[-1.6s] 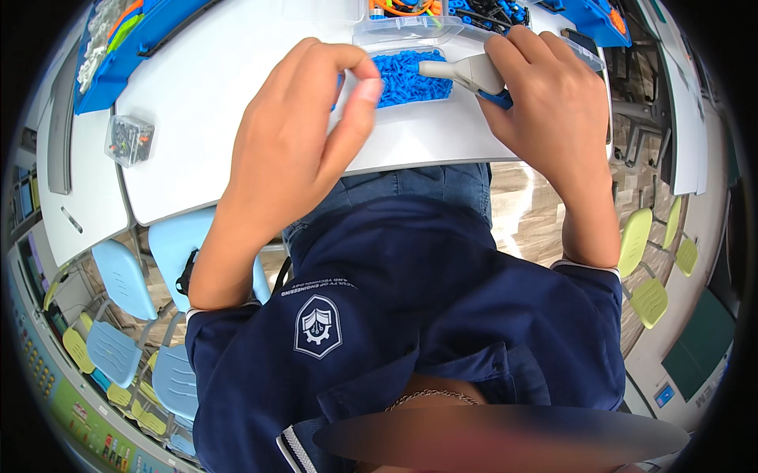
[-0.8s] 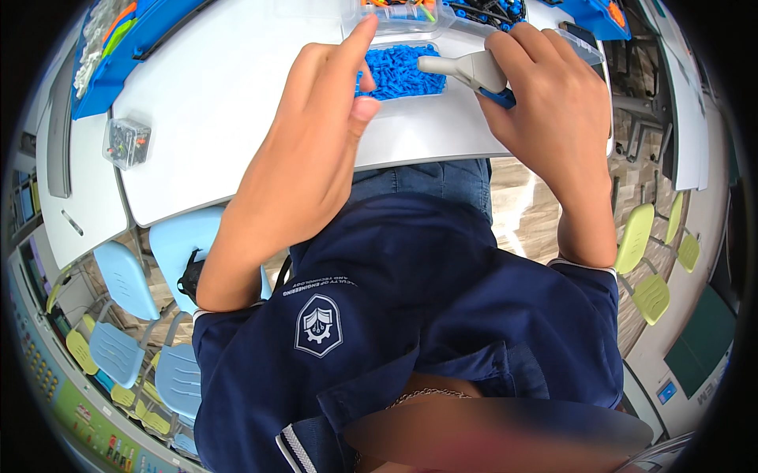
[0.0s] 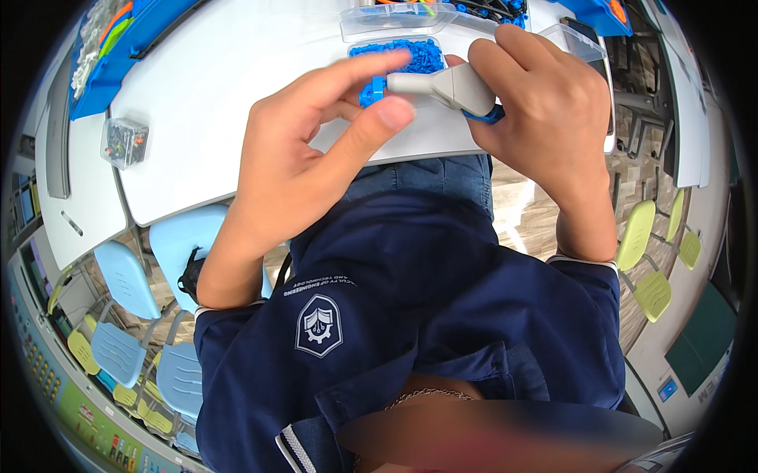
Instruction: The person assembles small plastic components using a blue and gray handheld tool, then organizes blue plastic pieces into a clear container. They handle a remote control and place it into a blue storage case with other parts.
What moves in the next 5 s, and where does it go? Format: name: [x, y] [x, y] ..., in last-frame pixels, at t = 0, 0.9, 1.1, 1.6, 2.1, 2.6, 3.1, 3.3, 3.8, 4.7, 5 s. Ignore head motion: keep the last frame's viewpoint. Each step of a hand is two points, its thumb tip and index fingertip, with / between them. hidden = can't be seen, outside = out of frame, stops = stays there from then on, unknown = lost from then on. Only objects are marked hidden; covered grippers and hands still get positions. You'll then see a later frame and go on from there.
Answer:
blue and gray pin-puller pliers: [464, 90] [476, 61] [480, 61] [476, 65] [458, 74] [538, 60] [489, 80] [509, 82] [502, 93] [512, 100] [508, 119]
round blue plastic connector: [373, 90] [365, 61] [357, 61] [329, 62] [358, 68] [255, 88] [374, 67] [393, 74] [396, 82] [397, 95] [405, 89]
left hand: [397, 116]/[395, 62] [393, 64]/[382, 45] [388, 60]/[374, 47] [332, 65]/[361, 20] [375, 77]/[390, 19] [276, 70]/[285, 26] [399, 103]/[374, 19] [409, 106]/[392, 31] [402, 101]/[404, 49] [401, 111]/[402, 65] [404, 105]/[402, 47]
right hand: [480, 93]/[486, 74] [492, 72]/[489, 40] [493, 75]/[494, 41] [483, 78]/[491, 44] [471, 84]/[475, 53] [523, 71]/[522, 33] [442, 80]/[447, 53] [431, 87]/[431, 64] [430, 87]/[425, 81] [424, 92]/[425, 86] [436, 93]/[432, 82]

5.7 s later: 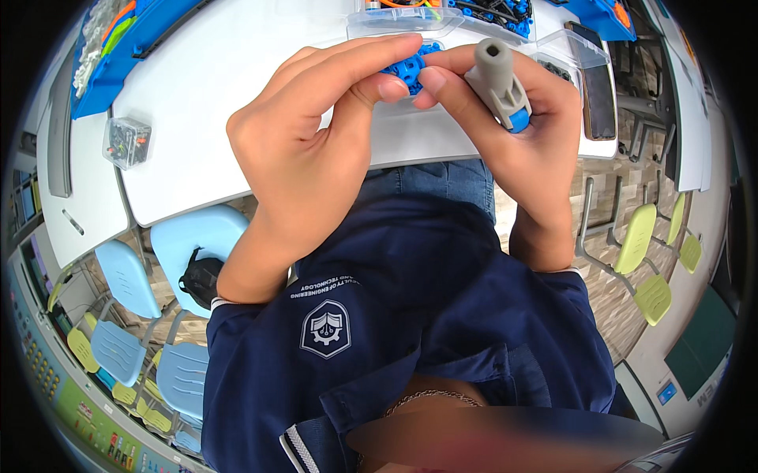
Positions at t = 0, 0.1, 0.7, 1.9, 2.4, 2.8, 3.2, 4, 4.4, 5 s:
blue and gray pin-puller pliers: [502, 95] [501, 95] [499, 90] [510, 76] [495, 77] [501, 100] [481, 70] [489, 74] [524, 88] [509, 114]
round blue plastic connector: [407, 72] [408, 72] [411, 67] [373, 50] [391, 50] [398, 87] [352, 77] [341, 72] [335, 69] [385, 93]
left hand: [378, 75]/[390, 43] [379, 74]/[391, 42] [392, 70]/[396, 36] [326, 75]/[341, 7] [358, 80]/[362, 6] [393, 103]/[404, 43] [353, 94]/[370, 55] [391, 63]/[375, 53] [345, 74]/[361, 32] [397, 105]/[375, 33]
right hand: [429, 86]/[424, 71] [427, 83]/[421, 70] [432, 75]/[427, 67] [501, 78]/[479, 19] [496, 82]/[475, 32] [503, 95]/[494, 65] [495, 82]/[504, 66] [504, 85]/[501, 63] [516, 100]/[514, 62] [471, 106]/[475, 77]

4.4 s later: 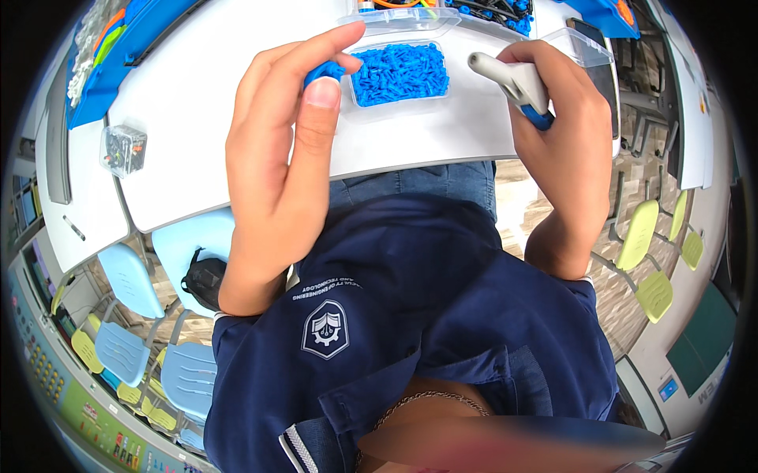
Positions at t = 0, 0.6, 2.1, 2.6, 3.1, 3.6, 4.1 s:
blue and gray pin-puller pliers: [523, 88] [507, 117] [530, 140] [534, 120] [534, 128] [522, 135] [524, 135]
round blue plastic connector: [324, 76] [376, 99] [426, 114] [431, 110] [433, 118] [425, 119] [422, 117]
left hand: [334, 82]/[351, 35] [390, 111]/[363, 39] [409, 130]/[401, 89] [409, 133]/[410, 96] [412, 141]/[416, 102] [413, 139]/[409, 98] [406, 132]/[406, 93]
right hand: [515, 100]/[513, 61] [467, 108]/[471, 79] [449, 114]/[454, 97] [446, 128]/[451, 104] [447, 130]/[455, 119] [450, 124]/[454, 124] [446, 125]/[449, 118]

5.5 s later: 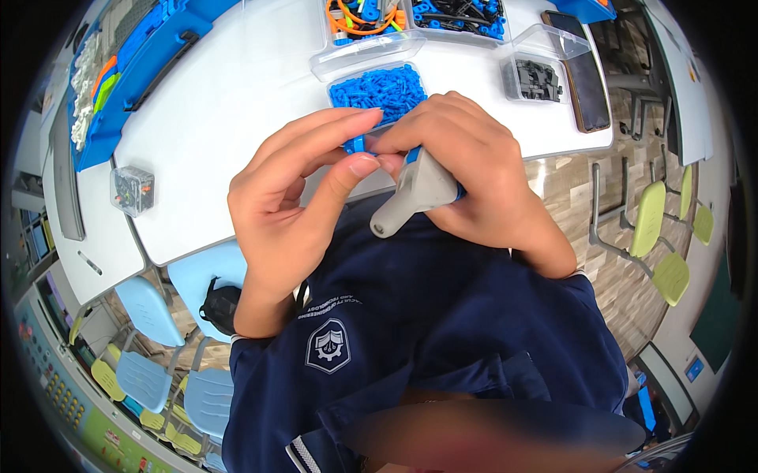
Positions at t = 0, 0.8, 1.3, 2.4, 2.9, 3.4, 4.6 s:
blue and gray pin-puller pliers: [424, 186] [413, 168] [421, 174] [435, 128] [566, 130] hidden [658, 197]
round blue plastic connector: [358, 145] [350, 139] [344, 134] [284, 127] [527, 102] hidden hidden
left hand: [366, 160]/[366, 113] [353, 161]/[334, 107] [356, 154]/[336, 106] [301, 148]/[261, 97] [450, 156]/[463, 98] [444, 202]/[455, 171] [502, 229]/[461, 211]
right hand: [396, 167]/[391, 150] [378, 146]/[374, 126] [384, 151]/[378, 134] [418, 151]/[405, 96] [534, 129]/[548, 83] outside [636, 206]/[613, 180]

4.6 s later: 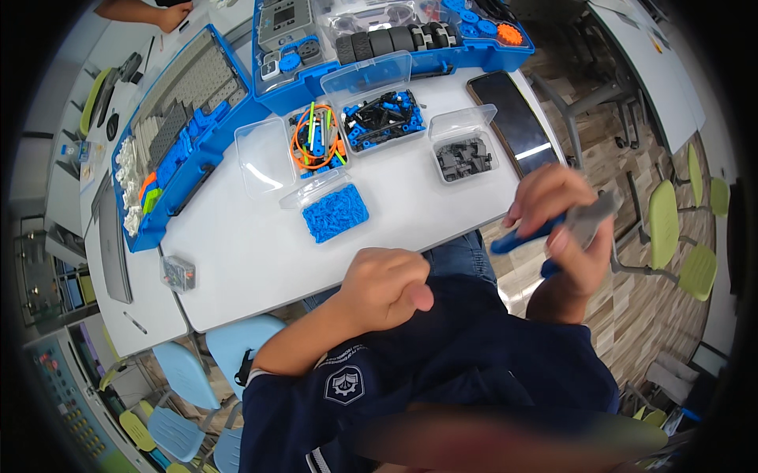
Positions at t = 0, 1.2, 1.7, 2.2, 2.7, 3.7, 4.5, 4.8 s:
blue and gray pin-puller pliers: [577, 225] [499, 301] [509, 297] [526, 274] [525, 323] [510, 322] [509, 313] [513, 305]
small gray pin: hidden [422, 105] [422, 105] [392, 113] [348, 126] hidden [467, 134] [423, 104]
left hand: [443, 293]/[412, 284] [466, 284]/[493, 284] [473, 284]/[495, 279] [487, 276]/[500, 267] [503, 305]/[504, 294] [500, 299]/[499, 287] [488, 293]/[497, 279] [488, 290]/[496, 276]
right hand: [544, 246]/[526, 227] [493, 139]/[493, 126] [468, 115]/[466, 109] [445, 97]/[441, 87] [392, 112]/[377, 108] [449, 82]/[453, 77] [488, 147]/[485, 129] [452, 110]/[450, 97]

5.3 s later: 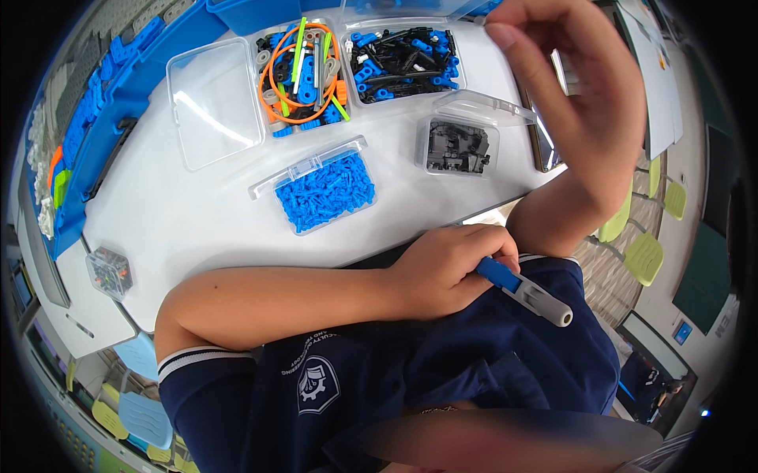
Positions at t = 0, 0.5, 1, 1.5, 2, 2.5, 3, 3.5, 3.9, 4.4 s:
blue and gray pin-puller pliers: [523, 291] [511, 315] [552, 224] [565, 251] [149, 204] [165, 192] stops
small clear box of mixed small parts: [109, 272] [109, 272] [109, 272] [109, 272] [109, 272] [113, 267] [110, 258] [187, 263] [205, 271] [209, 277]
small gray pin: [481, 20] outside hidden hidden hidden hidden hidden hidden hidden hidden
left hand: [497, 279]/[504, 265] [520, 302]/[504, 284] [530, 263]/[529, 236] [501, 293]/[502, 271] [160, 232]/[152, 223] [136, 251]/[85, 260] [133, 251]/[82, 257] [234, 248]/[142, 254] [260, 247]/[170, 247] [246, 266]/[185, 241]
right hand: [489, 30]/[503, 24] outside outside [556, 66]/[562, 58] [367, 230]/[362, 218] [268, 249]/[257, 247] [249, 225]/[236, 221] [242, 210]/[233, 199] [223, 259]/[215, 245] [240, 281]/[198, 263]

